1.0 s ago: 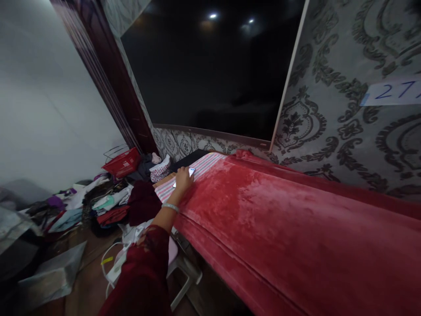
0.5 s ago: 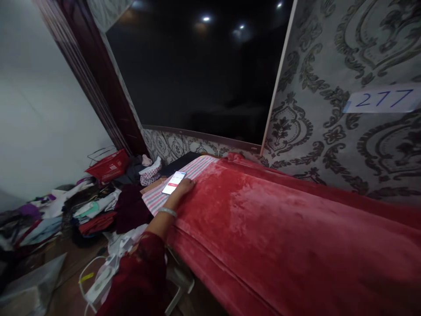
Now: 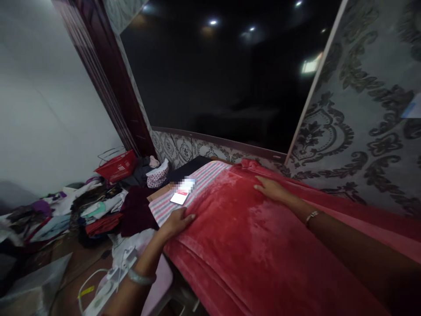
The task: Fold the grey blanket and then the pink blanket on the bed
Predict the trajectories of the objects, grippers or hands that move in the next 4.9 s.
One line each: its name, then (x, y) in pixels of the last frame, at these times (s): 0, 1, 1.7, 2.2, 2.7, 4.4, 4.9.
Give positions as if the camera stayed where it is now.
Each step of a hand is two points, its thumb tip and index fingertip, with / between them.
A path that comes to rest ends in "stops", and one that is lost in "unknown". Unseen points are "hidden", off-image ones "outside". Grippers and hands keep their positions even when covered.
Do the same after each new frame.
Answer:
pink fleece blanket: (283, 259) (250, 239) (308, 253) (354, 288) outside outside (410, 279)
left hand: (194, 213)/(189, 218) (178, 211)/(177, 210) (177, 208)/(174, 207) (175, 209)/(173, 210) (224, 204)/(221, 196) (395, 260)/(392, 236) (400, 259)/(386, 234)
right hand: (255, 185)/(254, 177) (232, 175)/(232, 173) outside/(273, 299) outside outside unknown

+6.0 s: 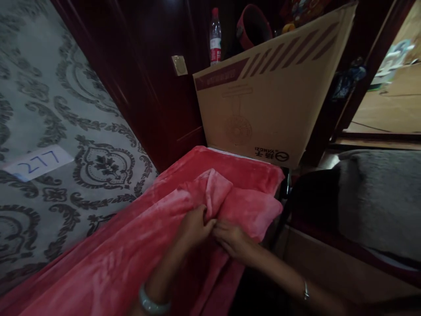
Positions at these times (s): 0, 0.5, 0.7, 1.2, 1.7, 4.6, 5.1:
pink fleece blanket: (145, 255) (128, 270) (146, 272) (154, 263) (114, 299) (205, 200) (191, 221)
left hand: (213, 220)/(208, 217) (196, 203)/(202, 206) (168, 182)/(168, 179) (153, 151)/(149, 147) (192, 227)/(187, 233) (192, 119)/(192, 119) (190, 165)/(191, 169)
right hand: (214, 238)/(203, 246) (214, 188)/(198, 185) (215, 183)/(214, 184) (242, 175)/(246, 175) (243, 174)/(244, 177) (273, 144)/(274, 143) (265, 166)/(266, 167)

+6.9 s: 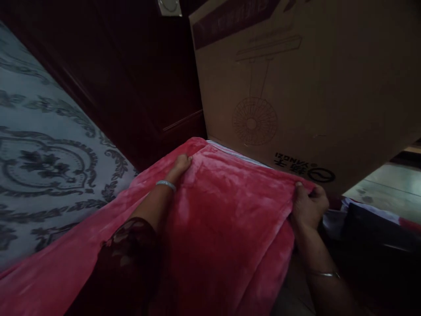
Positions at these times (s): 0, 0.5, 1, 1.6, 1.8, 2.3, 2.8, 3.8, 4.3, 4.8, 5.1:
pink fleece blanket: (184, 241) (158, 283) (161, 272) (178, 247) (187, 238) (199, 224) (154, 271) outside outside outside outside
left hand: (190, 158)/(189, 160) (170, 182)/(168, 185) unknown

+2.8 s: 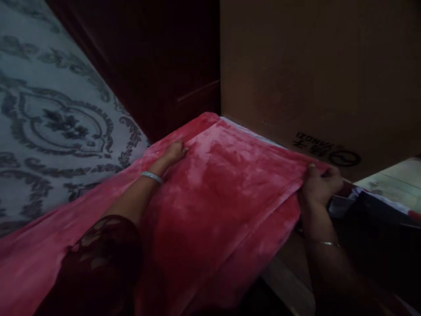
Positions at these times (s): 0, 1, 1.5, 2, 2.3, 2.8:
pink fleece blanket: (168, 224) (122, 256) (77, 287) (100, 270) (108, 256) (95, 253)
left hand: (187, 148)/(183, 147) (142, 180)/(140, 170) (180, 253)/(182, 224) (201, 313)/(211, 265) (196, 311)/(209, 268) (165, 248)/(164, 222)

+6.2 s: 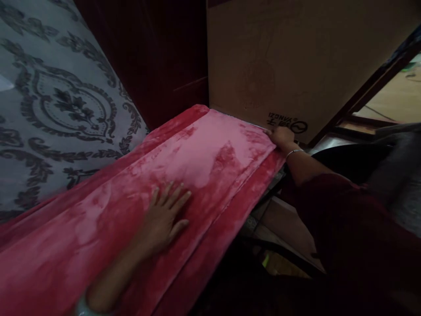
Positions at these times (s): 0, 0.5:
pink fleece blanket: (128, 215) (110, 242)
left hand: (185, 215)/(187, 193) (191, 262)/(191, 227)

